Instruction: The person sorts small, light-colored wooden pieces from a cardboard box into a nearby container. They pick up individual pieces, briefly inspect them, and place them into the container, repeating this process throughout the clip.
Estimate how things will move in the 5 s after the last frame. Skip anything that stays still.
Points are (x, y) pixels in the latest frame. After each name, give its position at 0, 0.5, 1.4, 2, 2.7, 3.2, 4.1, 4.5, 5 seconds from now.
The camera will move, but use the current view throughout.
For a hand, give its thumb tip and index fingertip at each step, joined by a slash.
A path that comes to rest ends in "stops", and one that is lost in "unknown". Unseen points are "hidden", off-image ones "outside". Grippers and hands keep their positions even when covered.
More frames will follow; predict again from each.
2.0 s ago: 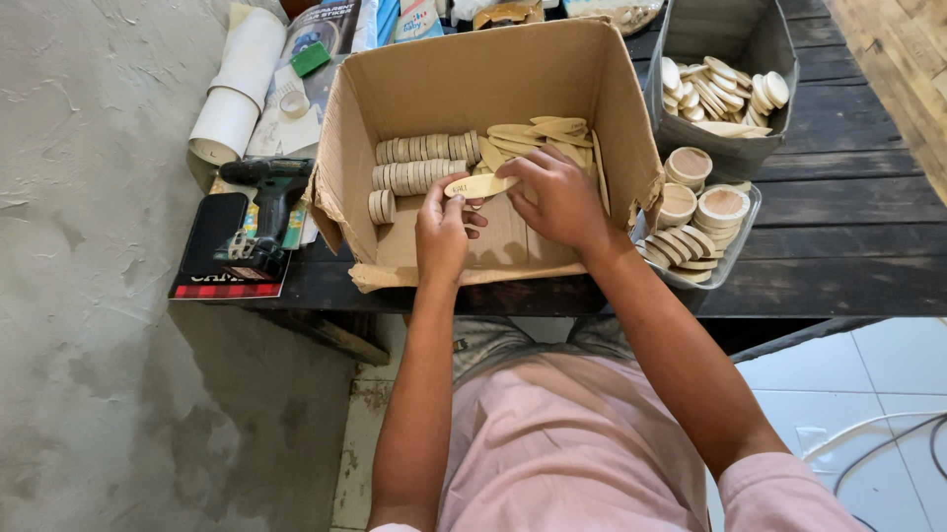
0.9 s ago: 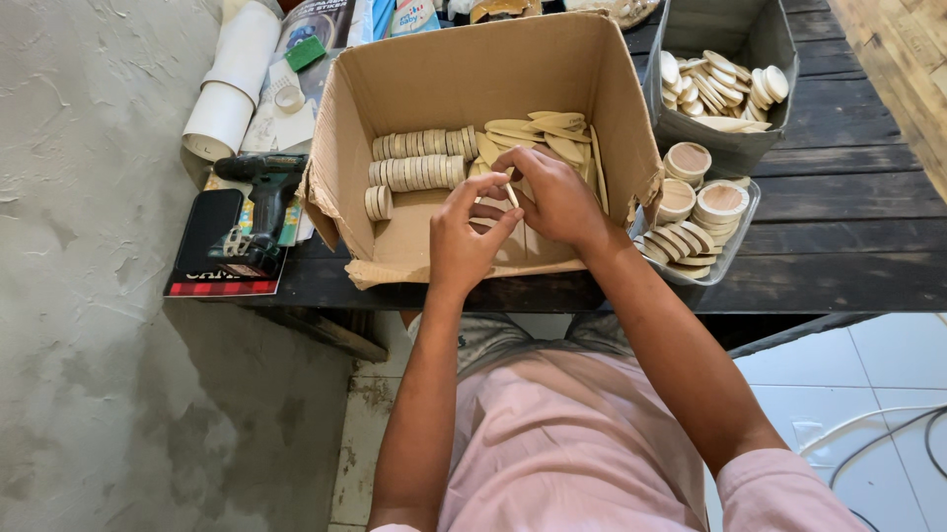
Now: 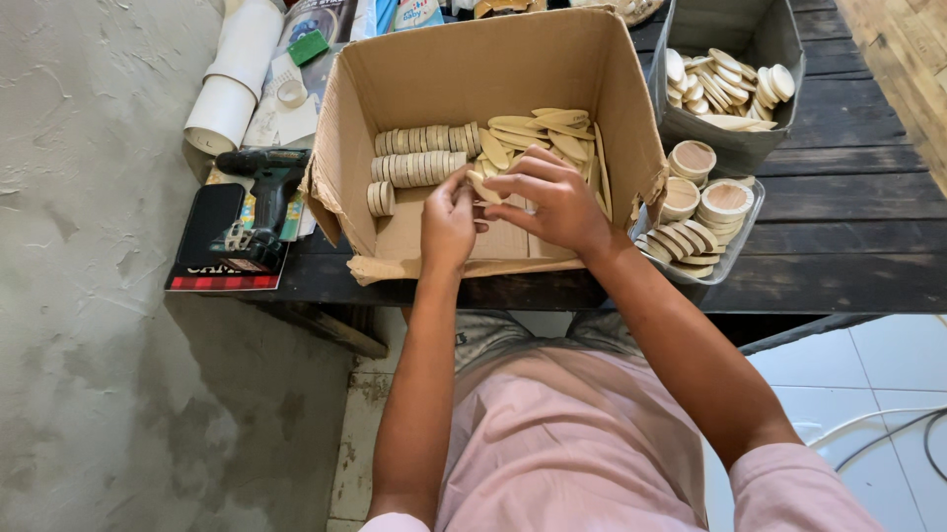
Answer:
surfboard-shaped wooden piece: (484, 186) (486, 199) (489, 181) (497, 166) (676, 107) (718, 111) (720, 119) stops
surfboard-shaped wooden piece: hidden hidden hidden hidden (566, 213) (566, 213) (553, 208) (550, 207) (505, 193)
left hand: (466, 187)/(471, 166) (470, 187)/(478, 160) (460, 188)/(466, 162) (463, 182)/(469, 171) (452, 177)/(459, 171) (451, 178)/(466, 174) (443, 180)/(453, 176) (472, 185)/(482, 183) (486, 195)/(495, 182)
right hand: (483, 206)/(483, 187) (477, 224)/(497, 211) (497, 195)/(507, 185) (514, 172)/(515, 137) (714, 110)/(732, 97) (744, 110)/(737, 102) (510, 210)/(513, 182) (563, 217)/(555, 203) (519, 192)/(511, 177)

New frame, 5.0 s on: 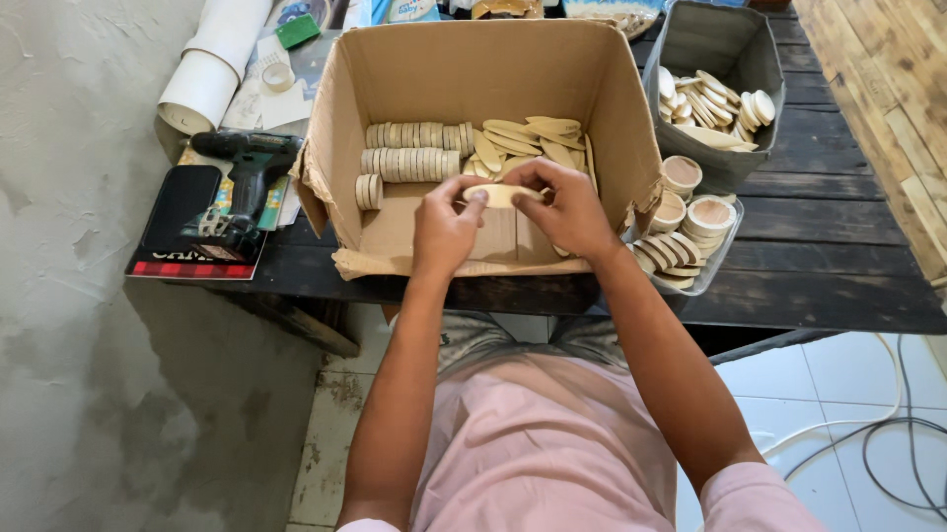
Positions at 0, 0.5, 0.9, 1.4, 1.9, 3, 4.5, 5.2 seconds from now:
surfboard-shaped wooden piece: (502, 195) (505, 179) (514, 187) (533, 203) (532, 203) (506, 198) (503, 176) (711, 121)
left hand: (480, 196)/(490, 184) (476, 196)/(479, 160) (512, 211)/(505, 178) (535, 223)/(539, 197) (534, 224)/(538, 198) (479, 199)/(501, 184) (471, 173)/(473, 172) (445, 173)/(465, 172)
right hand: (515, 196)/(508, 179) (519, 191)/(524, 169) (527, 190)/(527, 168) (529, 194)/(525, 176) (526, 195)/(526, 177) (499, 220)/(526, 211) (538, 180)/(528, 158) (741, 125)/(738, 106)

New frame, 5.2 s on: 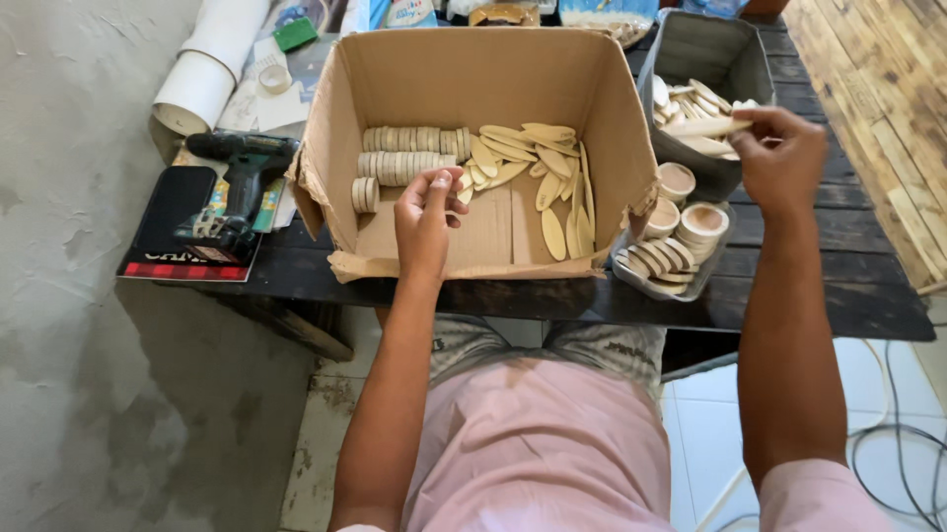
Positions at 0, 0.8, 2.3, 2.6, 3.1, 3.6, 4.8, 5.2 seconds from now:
surfboard-shaped wooden piece: (706, 127) (721, 144) stops
surfboard-shaped wooden piece: (553, 233) (553, 233) (503, 190) (502, 190) (497, 186) (488, 202) (497, 207) (498, 210)
left hand: (444, 174)/(463, 173) (441, 176)/(454, 171) (495, 212)/(494, 180) (490, 209)/(487, 169) (484, 204)/(482, 172) (473, 205)/(474, 163) (479, 196)/(491, 172) (488, 196)/(492, 173)
right hand: (735, 131)/(732, 112) (546, 187)/(534, 169) (511, 200)/(522, 171) (509, 201)/(519, 176) (522, 193)/(521, 174) (490, 232)/(492, 224) (494, 231)/(508, 227) (490, 242)/(510, 235)

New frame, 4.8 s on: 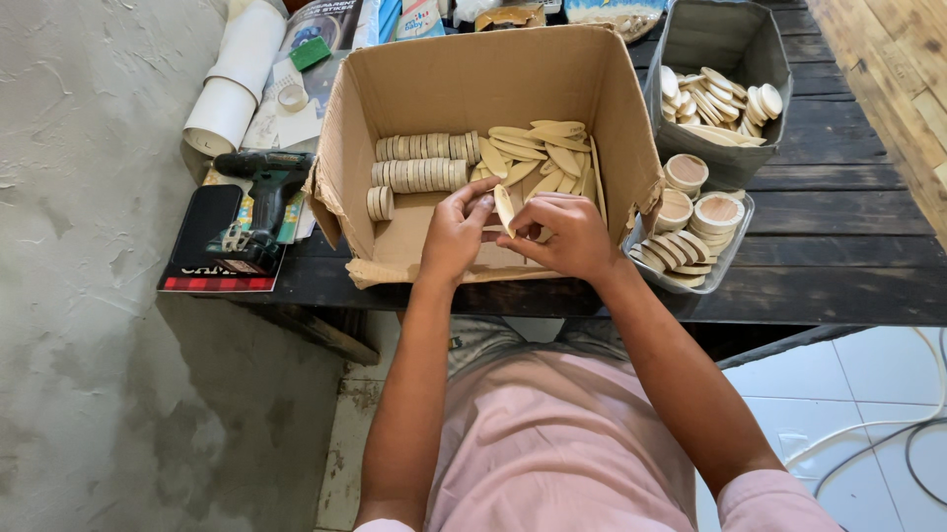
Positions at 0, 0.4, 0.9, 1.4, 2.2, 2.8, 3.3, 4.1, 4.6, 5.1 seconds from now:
surfboard-shaped wooden piece: (505, 210) (505, 213) (515, 196) (506, 188) (503, 188) (712, 82) (706, 101) stops
surfboard-shaped wooden piece: hidden hidden hidden hidden hidden (549, 187) (549, 187) (534, 205) (527, 213) (482, 198)
left hand: (487, 200)/(498, 176) (496, 200)/(499, 176) (480, 193)/(487, 180) (467, 186)/(472, 180) (464, 183)/(474, 175) (469, 188)/(484, 185) (473, 187)/(490, 186) (462, 186)/(473, 180) (472, 186)/(481, 182) (482, 197)/(484, 190)
right hand: (501, 234)/(514, 229) (498, 245)/(517, 236) (516, 208)/(535, 200) (518, 204)/(527, 193) (521, 198)/(518, 182) (743, 91)/(753, 102) (689, 114)/(716, 117) (495, 179)/(501, 161) (530, 208)/(523, 208) (479, 214)/(479, 194)

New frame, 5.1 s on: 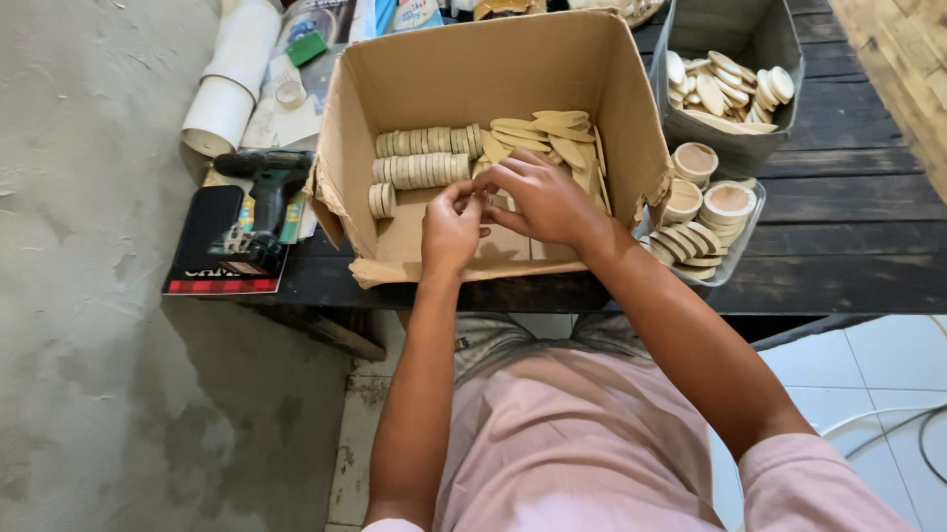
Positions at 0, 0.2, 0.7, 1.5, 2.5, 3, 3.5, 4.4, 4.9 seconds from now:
surfboard-shaped wooden piece: (485, 194) (487, 186) (483, 180) (484, 182) (485, 201) (485, 201) (487, 200) (495, 176) (483, 178)
left hand: (485, 193)/(487, 185) (456, 190)/(464, 174) (461, 199)/(463, 169) (472, 200)/(468, 166) (467, 206)/(472, 165) (475, 199)/(478, 166) (476, 199)/(478, 170) (462, 187)/(465, 178) (441, 180)/(454, 185)
right hand: (482, 211)/(482, 190) (483, 204)/(486, 173) (515, 179)/(511, 166) (516, 177)/(515, 167) (481, 235)/(498, 221) (481, 232)/(501, 221) (485, 230)/(491, 208) (524, 163)/(530, 173) (520, 185)/(506, 167)

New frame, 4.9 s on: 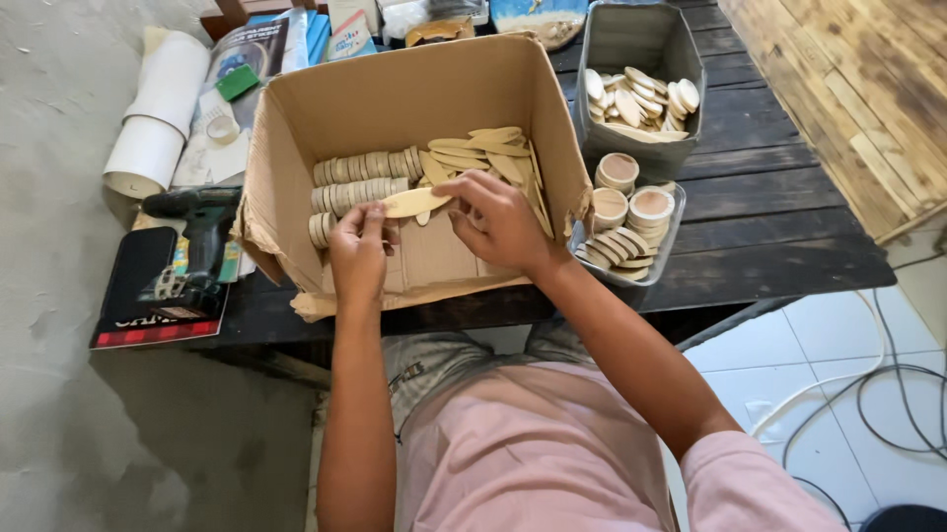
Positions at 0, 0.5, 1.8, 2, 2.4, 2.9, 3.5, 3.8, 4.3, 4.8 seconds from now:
surfboard-shaped wooden piece: (416, 202) (509, 160) hidden hidden hidden hidden hidden hidden hidden hidden
surfboard-shaped wooden piece: hidden (527, 237) hidden hidden hidden hidden (439, 208) (445, 201) (428, 204) (421, 202)
left hand: (378, 207)/(391, 210) (379, 207)/(392, 203) (375, 206)/(386, 204) (374, 208)/(387, 205) (377, 208)/(389, 204) (378, 208)/(391, 204) (425, 228)/(424, 207) (429, 229)/(424, 217) (397, 215)/(406, 215) (404, 223)/(394, 188)
right hand: (451, 207)/(435, 191) (575, 179)/(564, 168) (468, 224)/(464, 200) (510, 213)/(501, 205) (506, 211)/(510, 213) (507, 203)/(512, 208) (461, 186)/(459, 175) (473, 174)/(488, 167) (457, 202)/(451, 184) (450, 208)/(447, 191)

